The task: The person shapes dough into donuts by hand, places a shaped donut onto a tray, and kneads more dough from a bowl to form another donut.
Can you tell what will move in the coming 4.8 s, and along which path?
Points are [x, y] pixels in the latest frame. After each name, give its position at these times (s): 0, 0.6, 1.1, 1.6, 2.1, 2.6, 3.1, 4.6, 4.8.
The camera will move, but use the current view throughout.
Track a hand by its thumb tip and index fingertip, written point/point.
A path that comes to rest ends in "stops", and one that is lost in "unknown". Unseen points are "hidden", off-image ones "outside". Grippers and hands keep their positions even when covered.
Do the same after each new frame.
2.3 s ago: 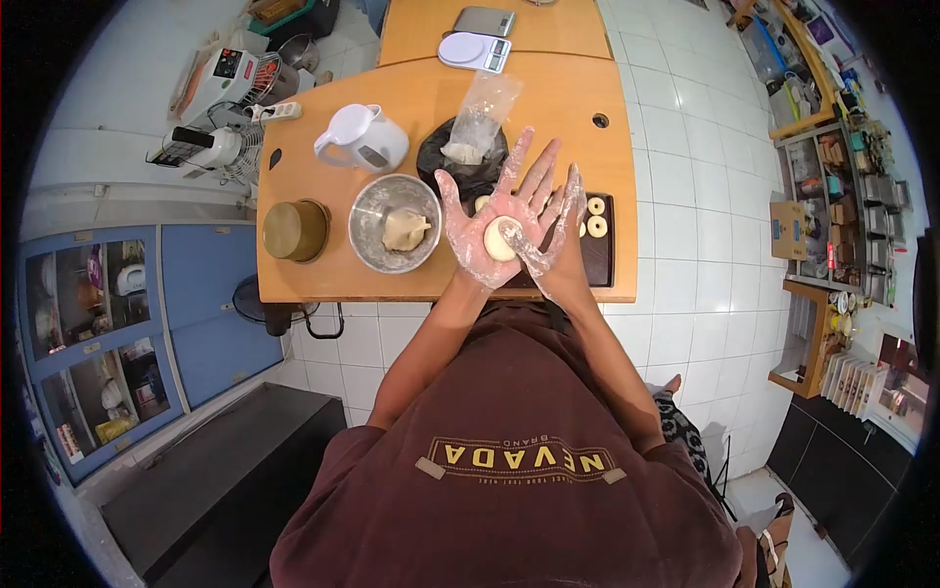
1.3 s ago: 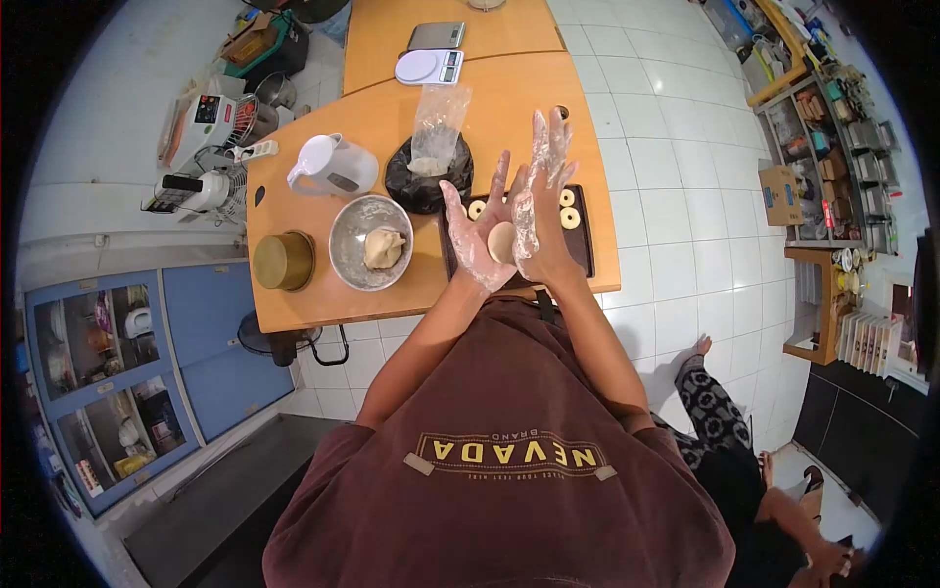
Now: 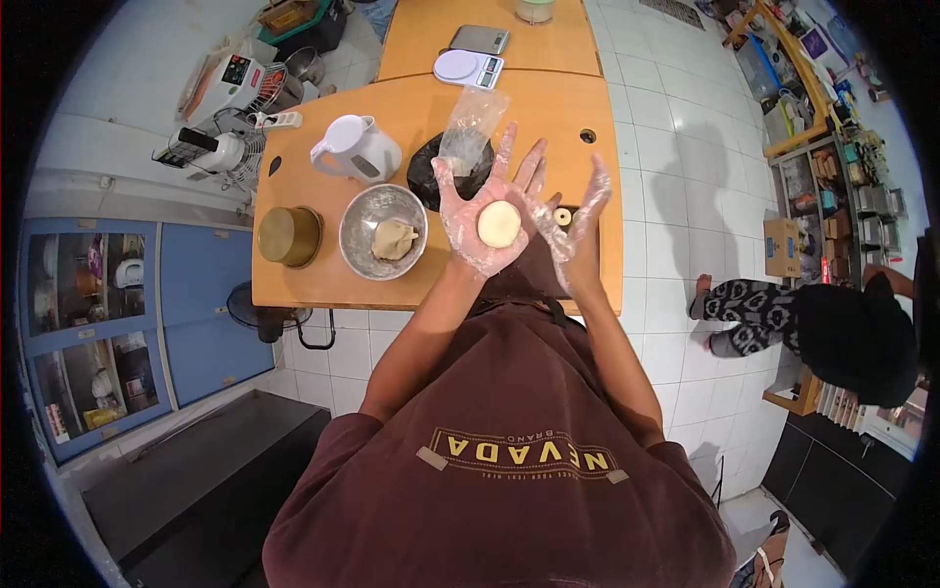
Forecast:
small round dough piece: [499, 223] [500, 231] [505, 235] [498, 234] [500, 239] [500, 241] [500, 241] [485, 240] [485, 242]
left hand: [425, 163]/[515, 130] [420, 173]/[509, 131] [425, 177]/[511, 138] [423, 176]/[512, 139] [427, 181]/[516, 146] [432, 182]/[522, 153] [430, 182]/[517, 152] [408, 188]/[496, 146] [406, 189]/[492, 147]
right hand: [533, 204]/[595, 157] [493, 228]/[557, 175] [486, 245]/[566, 181] unknown

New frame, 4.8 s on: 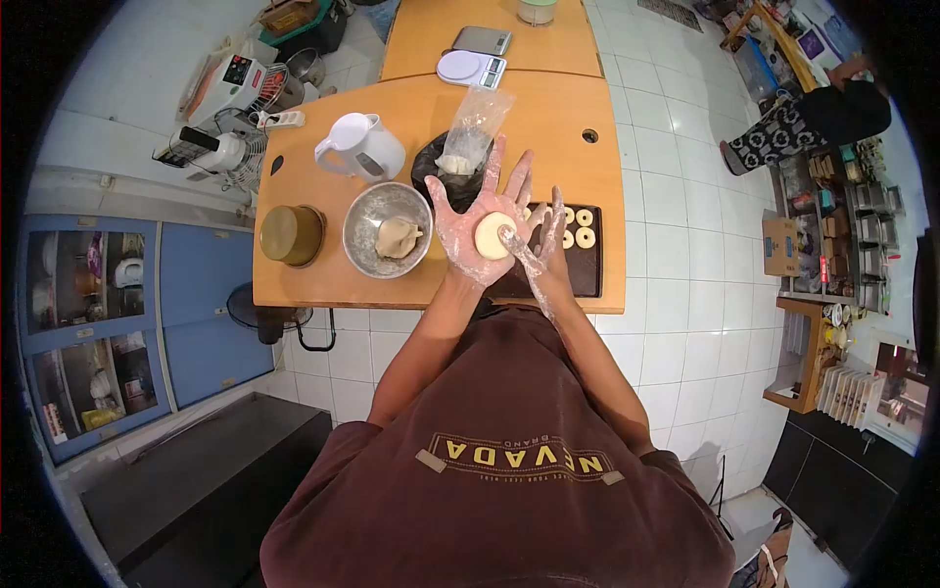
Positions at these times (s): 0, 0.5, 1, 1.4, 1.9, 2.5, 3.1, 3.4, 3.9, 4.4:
small round dough piece: [495, 235] [496, 234] [496, 236] [503, 239] [510, 239] [512, 241] [514, 244] [516, 246] [507, 246] [510, 251]
left hand: [418, 181]/[503, 141] [419, 177]/[506, 140] [425, 182]/[509, 149] [430, 182]/[520, 151] [438, 179]/[526, 150] [444, 180]/[528, 152] [442, 179]/[537, 154] [444, 180]/[541, 155] [438, 183]/[527, 151] [444, 187]/[535, 160]
right hand: [502, 234]/[557, 190] [508, 228]/[562, 184] [499, 237]/[566, 184] [500, 236]/[563, 188] [503, 240]/[568, 187] [495, 253]/[566, 188] [505, 248]/[570, 189] stops

